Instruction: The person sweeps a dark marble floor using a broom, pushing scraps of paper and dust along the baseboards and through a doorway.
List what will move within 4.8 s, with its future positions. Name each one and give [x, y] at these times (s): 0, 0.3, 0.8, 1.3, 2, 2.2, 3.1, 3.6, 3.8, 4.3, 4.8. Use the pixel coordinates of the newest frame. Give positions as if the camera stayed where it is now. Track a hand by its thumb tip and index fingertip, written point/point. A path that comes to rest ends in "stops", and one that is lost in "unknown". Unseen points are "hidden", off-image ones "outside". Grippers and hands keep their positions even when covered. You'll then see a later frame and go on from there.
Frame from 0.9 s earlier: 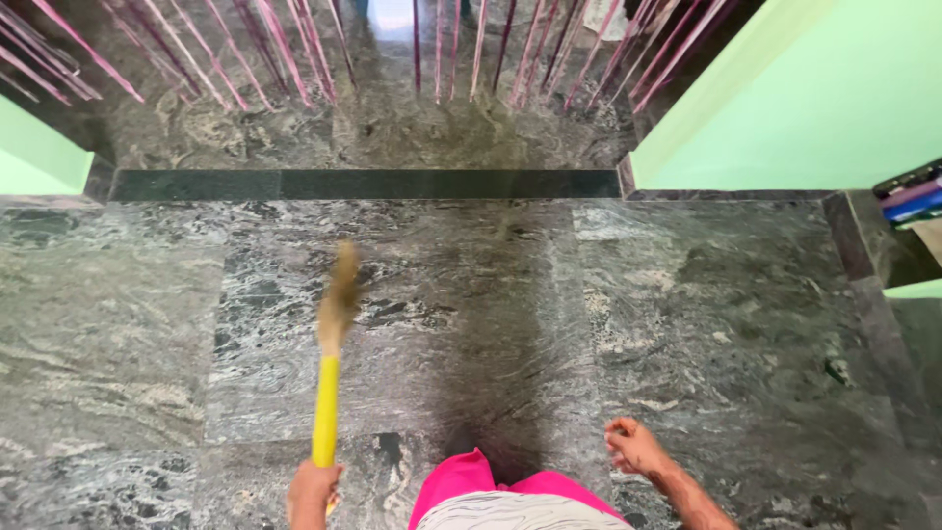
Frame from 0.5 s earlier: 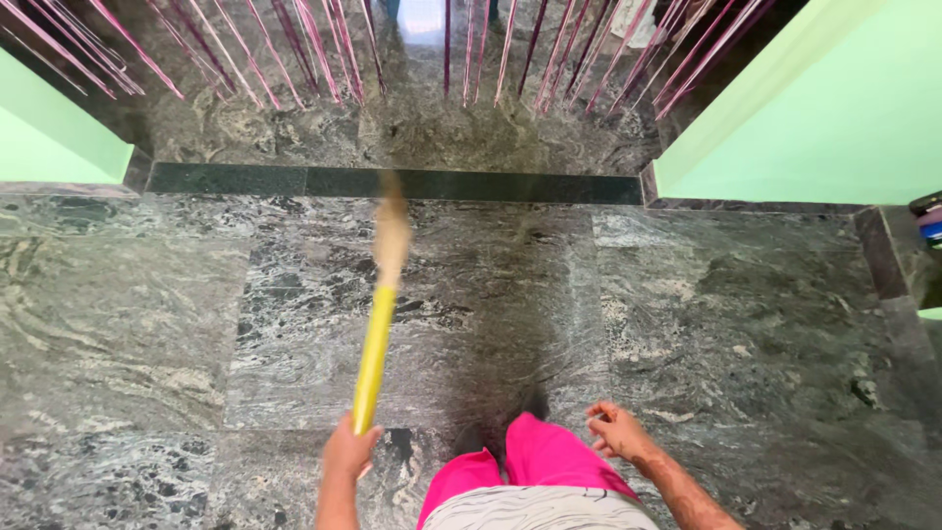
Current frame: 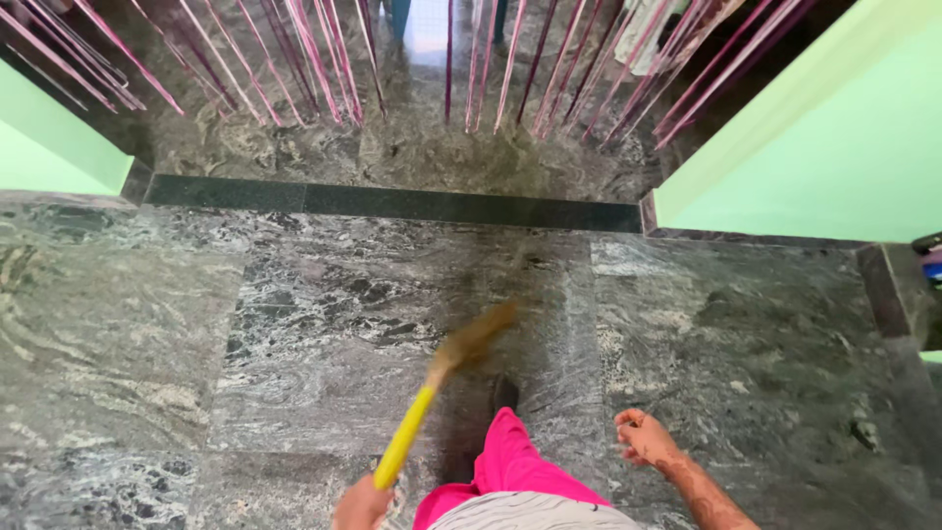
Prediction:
grass broom with yellow handle: [428, 392] [303, 402] [409, 295] [447, 346] [351, 278] [434, 248] [209, 370] [386, 235] [455, 249] [390, 264] [285, 299]
left hand: [395, 481]/[378, 471] [356, 480]/[357, 500] [409, 403]/[389, 412] [421, 431]/[409, 450] [381, 359]/[380, 379] [426, 331]/[420, 343] [259, 403]/[264, 421] [366, 331]/[356, 343] [415, 315]/[401, 326] [394, 341]/[393, 357] [359, 334]/[368, 346]
right hand: [613, 424]/[609, 417] [590, 394]/[586, 387] [594, 372]/[591, 366] [608, 370]/[607, 365] [534, 338]/[531, 334] [521, 338]/[518, 335] [512, 315]/[511, 313] [543, 318]/[542, 318] [549, 311]/[549, 312] [570, 222]/[568, 223] [504, 225]/[503, 228]

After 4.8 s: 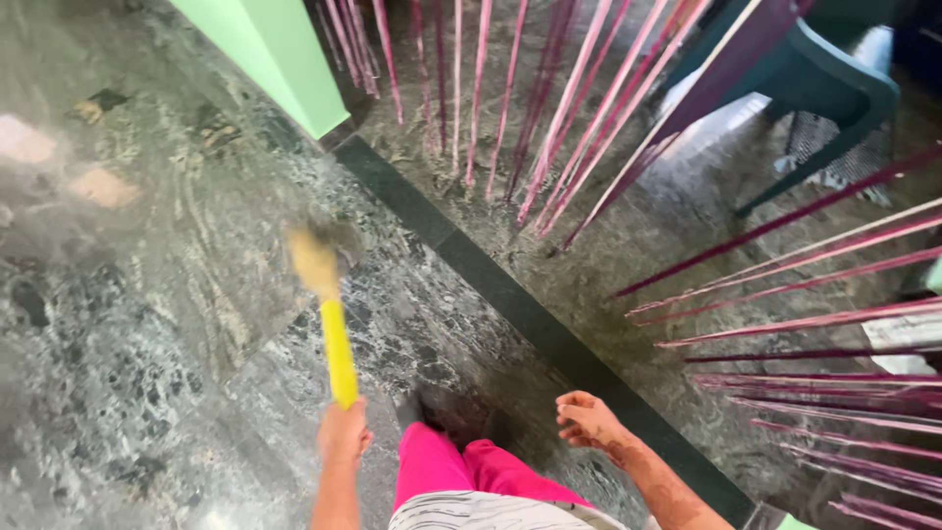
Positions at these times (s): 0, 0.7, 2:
grass broom with yellow handle: [333, 318] [602, 387] [436, 310]
left hand: [363, 399]/[362, 413] [476, 371]/[479, 373] [280, 401]/[287, 402]
right hand: [562, 409]/[560, 405] [561, 386]/[565, 391] [466, 366]/[468, 361]

